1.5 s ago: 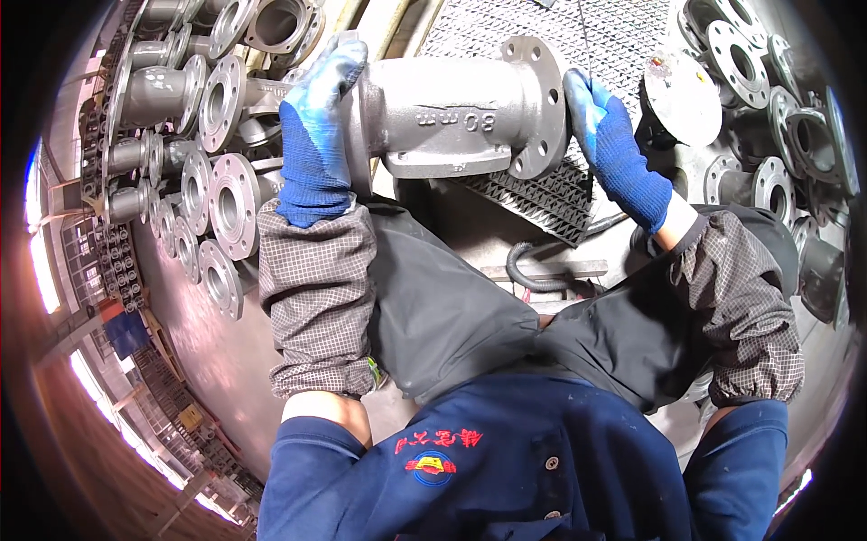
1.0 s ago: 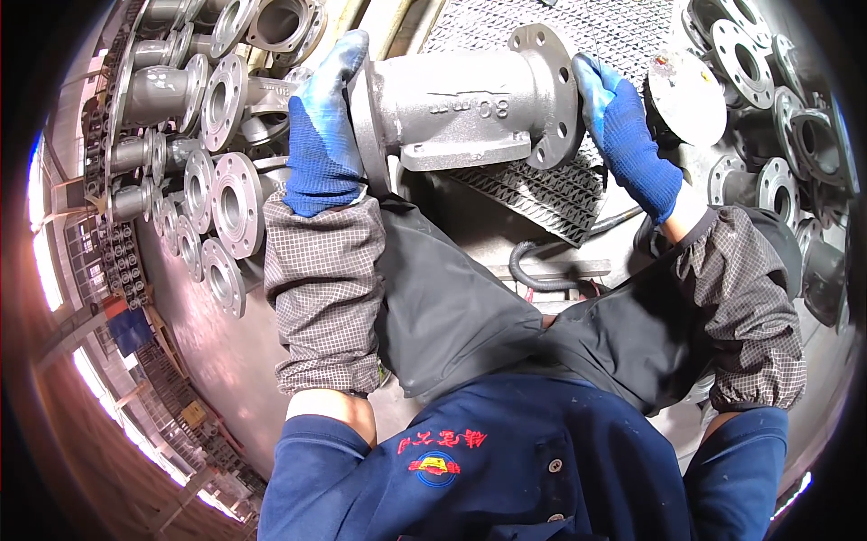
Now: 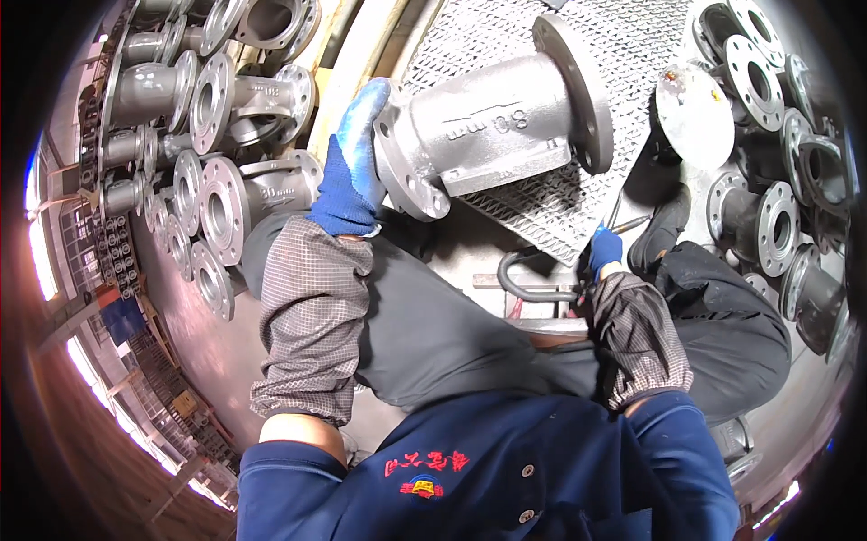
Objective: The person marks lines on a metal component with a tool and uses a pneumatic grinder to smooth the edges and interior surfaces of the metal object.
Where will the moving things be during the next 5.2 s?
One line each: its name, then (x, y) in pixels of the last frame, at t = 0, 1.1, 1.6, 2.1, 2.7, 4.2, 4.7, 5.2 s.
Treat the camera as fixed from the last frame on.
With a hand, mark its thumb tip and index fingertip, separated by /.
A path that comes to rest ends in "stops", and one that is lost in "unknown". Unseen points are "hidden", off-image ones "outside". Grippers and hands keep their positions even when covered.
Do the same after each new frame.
gray cast flanged valve body marked 80mm: (490, 122) (489, 100) stops
pneumatic grinder with black hose: (623, 227) (463, 271) (488, 302) (319, 146) (342, 108) (360, 104) (419, 96) (444, 90)
long thin pointed metal scraper: (614, 214) (539, 192) (638, 159) (654, 58) (647, 44) (631, 31) (637, 35) (618, 27)
left hand: (369, 91)/(391, 83) (494, 160)/(506, 123) (567, 117)/(612, 161) (600, 65)/(640, 117) (595, 57)/(641, 110) (579, 40)/(627, 90) (590, 50)/(632, 98) (586, 47)/(634, 89)
right hand: (591, 221)/(595, 240) (503, 237)/(516, 206) (587, 202)/(548, 216) (667, 151)/(623, 108) (662, 144)/(621, 104) (662, 122)/(624, 83) (665, 119)/(641, 97) (662, 133)/(624, 85)

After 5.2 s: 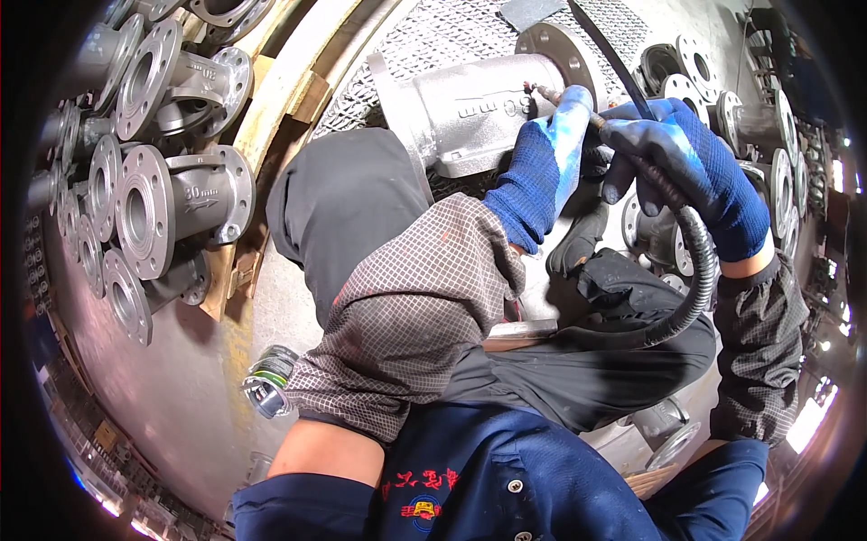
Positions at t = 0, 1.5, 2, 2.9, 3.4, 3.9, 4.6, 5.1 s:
gray cast flanged valve body marked 80mm: (477, 112) (477, 112) (494, 112) (494, 186) (484, 157) (466, 182) (462, 186) (472, 152)
pneumatic grinder with black hose: (596, 122) (586, 232) (575, 244) (575, 244) (575, 244) (575, 244) hidden hidden
long thin pointed metal scraper: (627, 78) hidden (648, 128) (587, 153) (654, 114) (605, 94) (610, 94) (637, 111)
left hand: (575, 80)/(604, 123) (330, 55)/(343, 29) (412, 88)/(424, 75) (492, 124)/(415, 40) (471, 254)/(551, 216) (347, 131)/(341, 112) (426, 142)/(422, 111) (471, 40)/(499, 7)
right hand: (643, 170)/(618, 125) (568, 226)/(557, 240) (632, 154)/(623, 140) (563, 185)/(549, 179) (627, 136)/(597, 139) (570, 102)/(555, 140) (568, 122)/(545, 122) (574, 147)/(576, 112)

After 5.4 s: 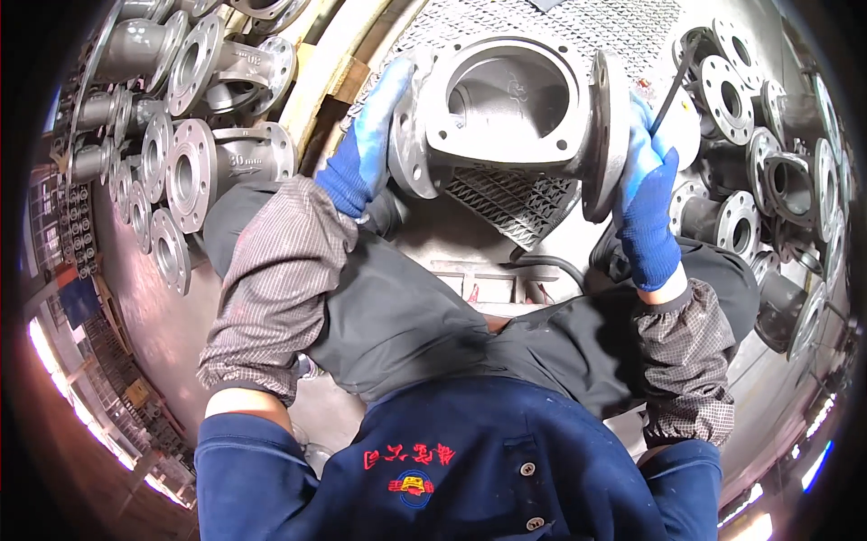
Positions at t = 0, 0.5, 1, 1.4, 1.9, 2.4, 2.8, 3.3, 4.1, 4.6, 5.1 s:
gray cast flanged valve body marked 80mm: (508, 119) (497, 145) (510, 145) (509, 140) (527, 126) (527, 116) (523, 129) (519, 122) (528, 135) (538, 128) (533, 135)
pneumatic grinder with black hose: hidden hidden hidden hidden hidden hidden (624, 228) (444, 122) (592, 236) (544, 167) (545, 156)
long thin pointed metal scraper: (673, 89) (645, 145) (647, 149) (642, 128) (630, 208) (631, 205) (632, 203) (448, 148) (633, 212) (618, 211) (623, 187)
left hand: (406, 60)/(438, 62) (428, 114)/(405, 56) (469, 149)/(444, 30) (485, 150)/(441, 28) (437, 79)/(418, 25) (462, 65)/(438, 5) (459, 74)/(482, 33) (444, 57)/(477, 5) (455, 137)/(463, 47) (450, 158)/(476, 58) (452, 144)/(455, 49)
right hand: (634, 117)/(616, 96) (595, 176)/(589, 152) (607, 173)/(595, 153) (626, 153)/(606, 141) (634, 211)/(612, 224) (580, 184)/(575, 185) (608, 237)/(616, 218) (428, 178)/(452, 165) (609, 238)/(584, 246) (582, 233)/(561, 241) (588, 224)/(567, 225)

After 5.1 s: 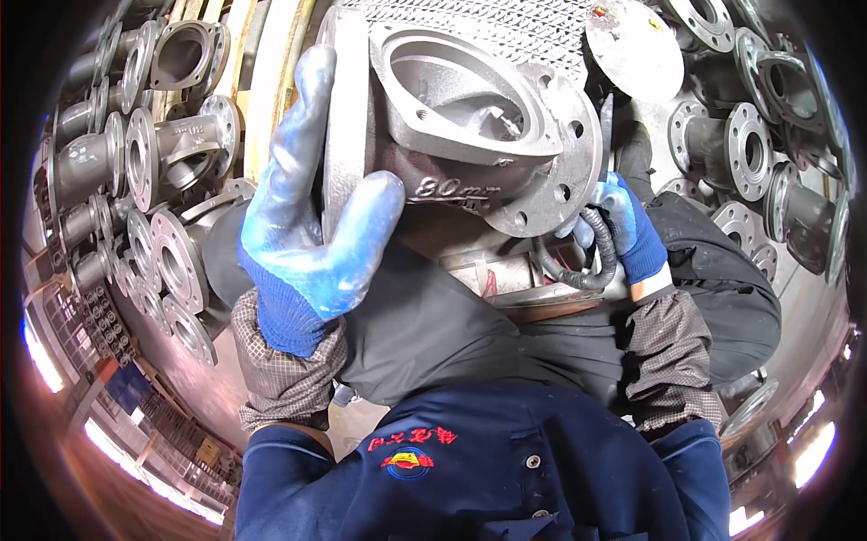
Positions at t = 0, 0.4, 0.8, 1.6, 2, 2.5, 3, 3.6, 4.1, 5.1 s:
gray cast flanged valve body marked 80mm: (458, 133) (450, 130) (439, 133) (465, 131) (484, 115) (450, 94) (420, 106) (455, 110) (466, 117) (461, 115)
pneumatic grinder with black hose: (509, 127) (496, 124) (663, 175) (291, 203) (339, 170) (633, 178) (561, 188) stops
long thin pointed metal scraper: (607, 135) (600, 136) (704, 170) (456, 373) (349, 239) (616, 149) (620, 136) (625, 114) (674, 130) (631, 97)
left hand: (367, 183)/(323, 77) (345, 178)/(296, 87) (330, 149)/(290, 94) (230, 164)/(274, 72) (275, 97)/(312, 28) (352, 100)/(322, 43) (328, 148)/(328, 131) (354, 127)/(373, 115) (362, 150)/(378, 133) (351, 172)/(362, 145)
right hand: (578, 188)/(556, 196) (578, 183)/(560, 189) (657, 189)/(630, 175) (330, 251)/(316, 321) (387, 230)/(408, 210) (608, 171)/(600, 181) (648, 148)/(634, 130) (630, 158)/(617, 129) (677, 166)/(682, 138) (650, 128)/(643, 101)

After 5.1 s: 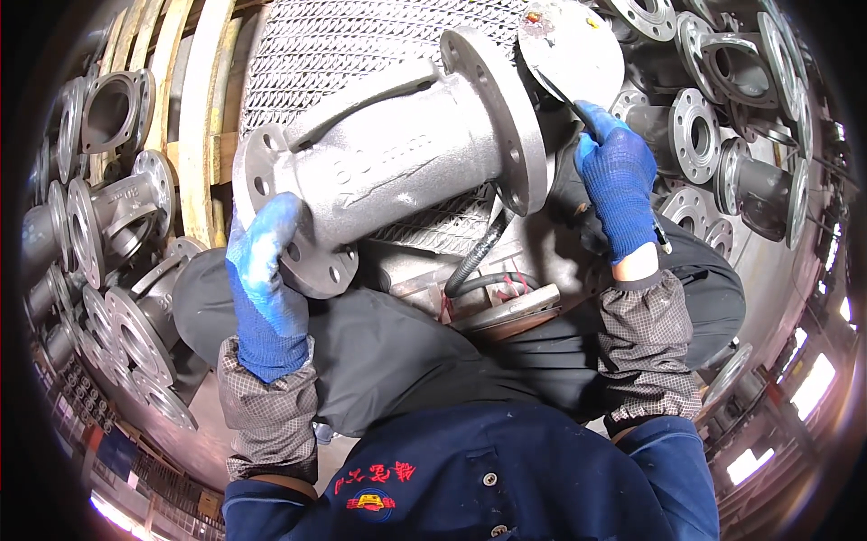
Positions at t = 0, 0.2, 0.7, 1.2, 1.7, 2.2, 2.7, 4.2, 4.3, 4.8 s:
long thin pointed metal scraper: (569, 101) (567, 102) (622, 114) (467, 202) (472, 192) (473, 191) (463, 197) (447, 204) (452, 200) (453, 182)
left hand: (286, 237)/(291, 204) (287, 236)/(294, 204) (295, 226)/(306, 201) (304, 212)/(320, 188) (304, 210)/(323, 190) (304, 212)/(322, 189) (304, 213)/(320, 186) (304, 214)/(322, 187) (301, 219)/(320, 191) (304, 209)/(329, 191)
right hand: (592, 132)/(582, 104) (590, 131)/(580, 104) (637, 162)/(633, 114) (527, 254)/(491, 203) (533, 239)/(497, 194) (527, 246)/(498, 197) (523, 247)/(488, 201) (510, 252)/(471, 204) (514, 251)/(477, 204) (532, 233)/(482, 180)

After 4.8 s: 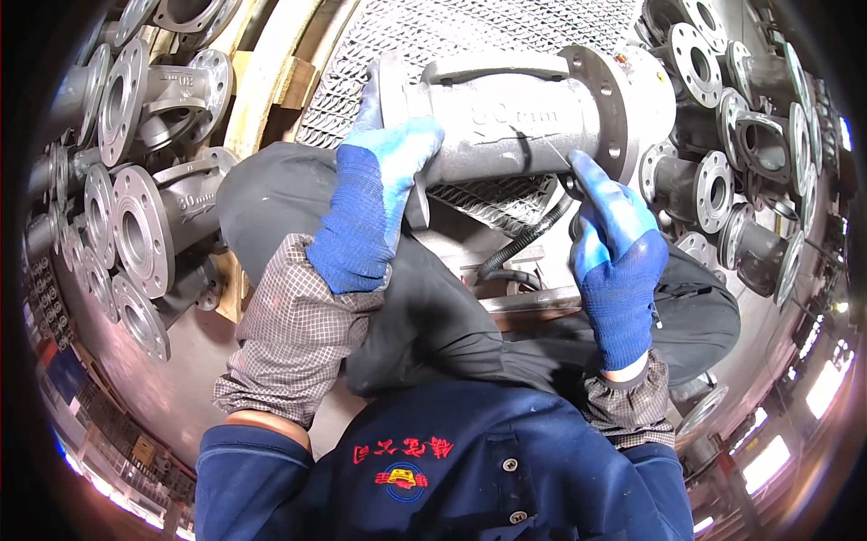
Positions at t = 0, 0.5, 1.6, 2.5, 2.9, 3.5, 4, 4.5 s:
gray cast flanged valve body marked 80mm: (508, 122) (506, 130) (507, 148) stops
long thin pointed metal scraper: (559, 156) (580, 150) (567, 188) (562, 184) (560, 185) (561, 186) (563, 187) (579, 189)
left hand: (423, 133)/(441, 129) (432, 153)/(430, 150) (434, 184)/(402, 135) (438, 179)/(414, 139) (441, 180)/(408, 133) (436, 175)/(408, 136) (442, 178)/(401, 125) (440, 178)/(414, 136)
right hand: (607, 214)/(588, 159) (619, 209)/(603, 152) (615, 239)/(596, 182) (609, 229)/(584, 176) (611, 236)/(583, 175) (607, 234)/(586, 182) (606, 233)/(587, 184) (614, 241)/(600, 192)

